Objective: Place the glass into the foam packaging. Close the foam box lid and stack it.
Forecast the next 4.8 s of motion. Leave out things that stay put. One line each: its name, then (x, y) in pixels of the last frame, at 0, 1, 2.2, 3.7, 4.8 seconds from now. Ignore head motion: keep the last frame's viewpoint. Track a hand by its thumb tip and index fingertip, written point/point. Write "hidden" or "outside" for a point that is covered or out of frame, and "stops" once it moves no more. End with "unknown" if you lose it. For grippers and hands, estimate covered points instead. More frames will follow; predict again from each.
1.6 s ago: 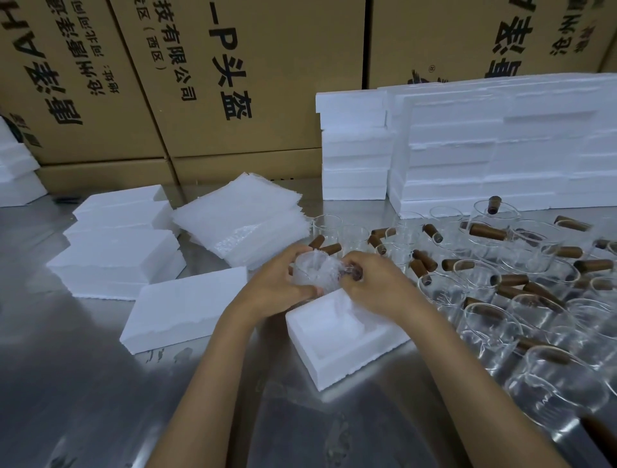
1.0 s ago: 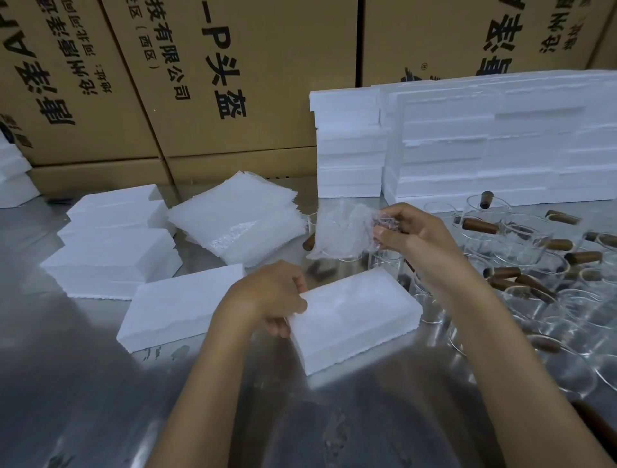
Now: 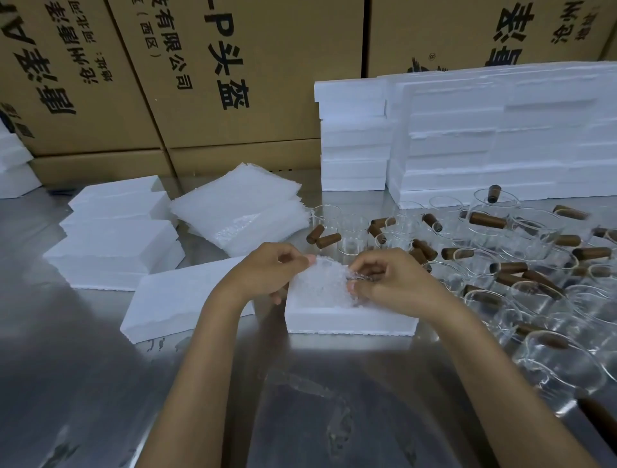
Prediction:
white foam box base: (351, 313) (323, 312) (324, 316) (314, 314) (318, 319)
white foam box lid: (179, 299) (201, 299) (327, 272) (317, 274) (318, 280)
left hand: (315, 253)/(309, 266) (227, 316)/(220, 260) (364, 289)/(357, 227) (279, 236)/(287, 231) (269, 260)/(278, 251)
right hand: (348, 286)/(346, 281) (329, 325)/(331, 261) (366, 235)/(362, 225) (355, 257)/(355, 253) (357, 256)/(354, 246)

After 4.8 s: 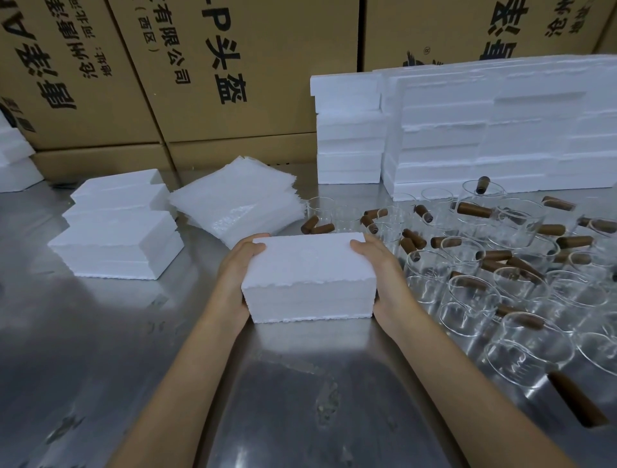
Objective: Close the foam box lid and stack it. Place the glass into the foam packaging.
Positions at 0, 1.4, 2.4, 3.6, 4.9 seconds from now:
white foam box base: (310, 304) (295, 307) (165, 328) (128, 289) (127, 287)
white foam box lid: (308, 265) (299, 266) (162, 293) (113, 262) (122, 257)
left hand: (263, 248)/(272, 240) (383, 274)/(365, 230) (239, 283)/(215, 234) (171, 266)/(171, 224) (326, 154)/(316, 133)
right hand: (348, 244)/(345, 234) (389, 233)/(354, 233) (378, 240)/(356, 235) (369, 246)/(345, 244) (365, 148)/(384, 142)

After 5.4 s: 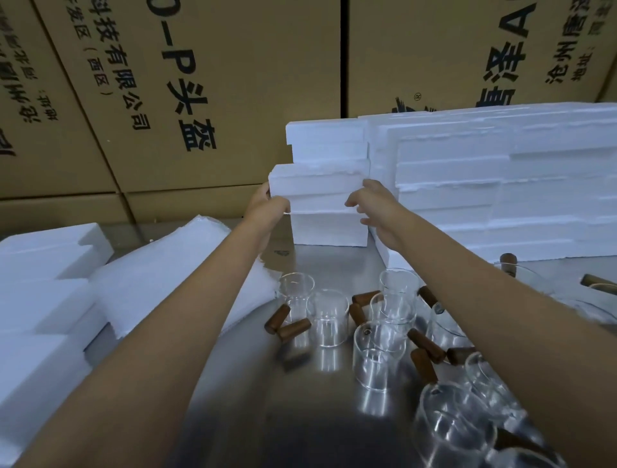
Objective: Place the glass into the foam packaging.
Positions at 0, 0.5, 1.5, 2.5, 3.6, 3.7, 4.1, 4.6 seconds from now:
white foam box base: (320, 203) (249, 324) outside outside hidden hidden hidden hidden
white foam box lid: (319, 178) (247, 263) outside outside outside stops
glass cup with wooden handle: (327, 317) (327, 317) (327, 317) (327, 317) (319, 307) (330, 303) (314, 315) (294, 309)
left hand: (286, 212)/(290, 190) (204, 308)/(193, 241) (19, 444)/outside (188, 397)/(174, 358) (283, 323)/(286, 327) (278, 335)/(290, 331) (259, 332)/(261, 311) (301, 376)/(294, 313)
right hand: (347, 202)/(360, 181) (362, 279)/(354, 261) (319, 444)/(304, 419) outside (357, 299)/(349, 305) (361, 297)/(306, 316) (356, 326)/(288, 335) (323, 351)/(327, 341)

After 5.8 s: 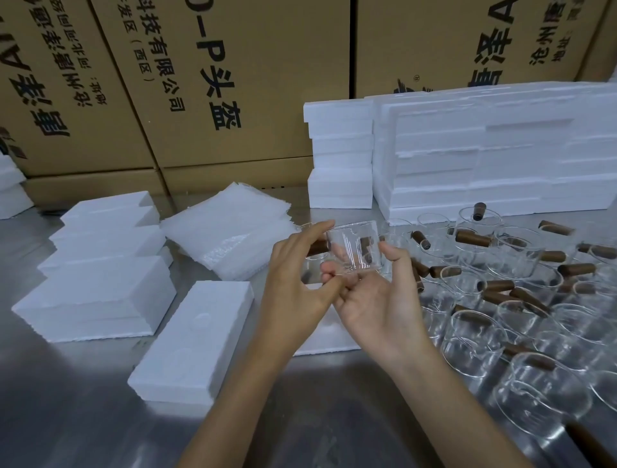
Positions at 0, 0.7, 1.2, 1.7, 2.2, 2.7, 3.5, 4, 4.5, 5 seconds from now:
glass cup with wooden handle: (353, 247) (340, 256) (336, 252) (335, 258) (331, 249) (333, 241) (363, 230) (374, 223) (378, 201) (331, 243)
bubble wrap bag: hidden hidden hidden hidden hidden hidden (235, 223) (244, 220) (302, 259) (301, 262)
left hand: (346, 275)/(335, 222) (346, 282)/(329, 233) (337, 274)/(324, 225) (340, 279)/(332, 230) (341, 271)/(319, 223) (358, 267)/(321, 222) (250, 214)/(250, 200) (236, 204)/(244, 209) (287, 251)/(289, 251) (270, 241)/(275, 239)
right hand: (373, 242)/(329, 252) (346, 258)/(325, 259) (339, 251)/(338, 245) (370, 239)/(365, 247) (364, 246)/(361, 245) (367, 239)/(359, 247) (377, 246)/(370, 255) (387, 241)/(379, 248) (393, 226)/(375, 229) (352, 256)/(350, 268)

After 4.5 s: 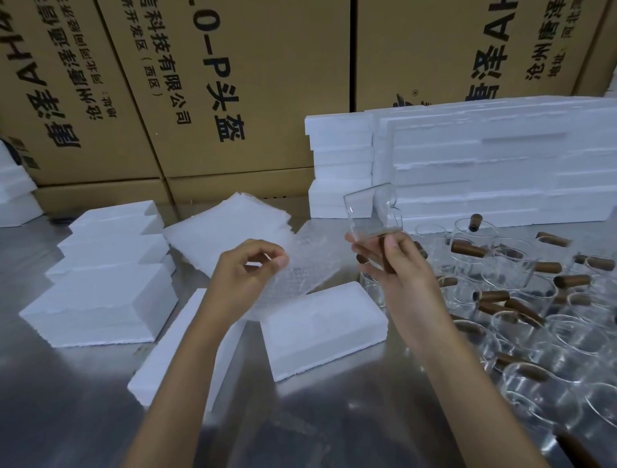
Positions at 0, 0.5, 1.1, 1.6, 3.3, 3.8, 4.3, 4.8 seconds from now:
glass cup with wooden handle: (372, 212) (326, 252) (331, 244) (384, 224) hidden (335, 269) (322, 272) (272, 258)
bubble wrap bag: (299, 268) (298, 271) (311, 301) (277, 309) (387, 287) (370, 299) (350, 292) (296, 235)
left hand: (284, 260)/(287, 260) (269, 250)/(273, 249) (292, 268)/(298, 283) (361, 295)/(339, 288) (389, 312)/(407, 308) (317, 246)/(322, 239) (312, 239)/(305, 239) (238, 227)/(268, 222)
right hand: (386, 237)/(370, 240) (347, 265)/(345, 277) (355, 256)/(353, 276) (398, 241)/(387, 254) unknown

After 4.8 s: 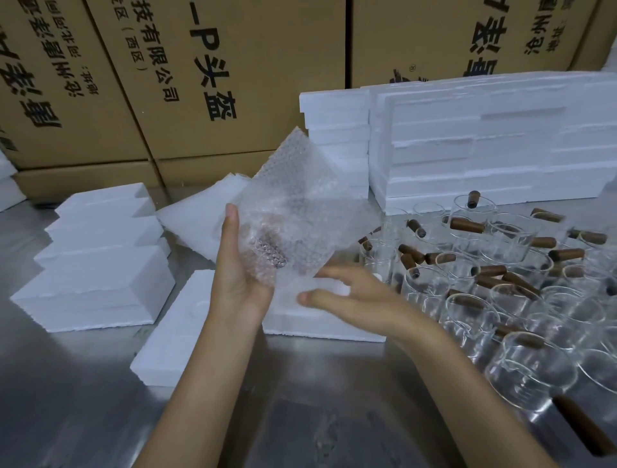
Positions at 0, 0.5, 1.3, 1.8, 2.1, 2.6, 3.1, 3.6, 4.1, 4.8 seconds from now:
white foam box base: (318, 314) (318, 314) (318, 314) (318, 314) (318, 314) (318, 314) (318, 314) (318, 314) (318, 314) (329, 325)
glass cup with wooden handle: (273, 236) (343, 254) (319, 252) (310, 263) (305, 267) (315, 270) (298, 280) (311, 272) (310, 250) (311, 289)
bubble wrap bag: (297, 212) (356, 220) (316, 229) (306, 242) (302, 261) (315, 270) (298, 280) (311, 272) (310, 250) (311, 289)
left hand: (238, 204)/(267, 199) (330, 248)/(317, 228) (323, 257)/(317, 251) (307, 266)/(297, 261) (302, 265)/(300, 262) (292, 269)/(301, 281) (284, 271)/(302, 275) (305, 291)/(306, 259) (319, 275)/(305, 222) (287, 286)/(305, 283)
right hand: (297, 293)/(294, 282) (355, 238)/(354, 235) (328, 240)/(346, 251) (313, 256)/(318, 246) (314, 264)/(304, 266) (338, 248)/(320, 261) (315, 278)/(309, 292) (330, 272)/(316, 255) (330, 253)/(327, 247) (329, 292)/(329, 283)

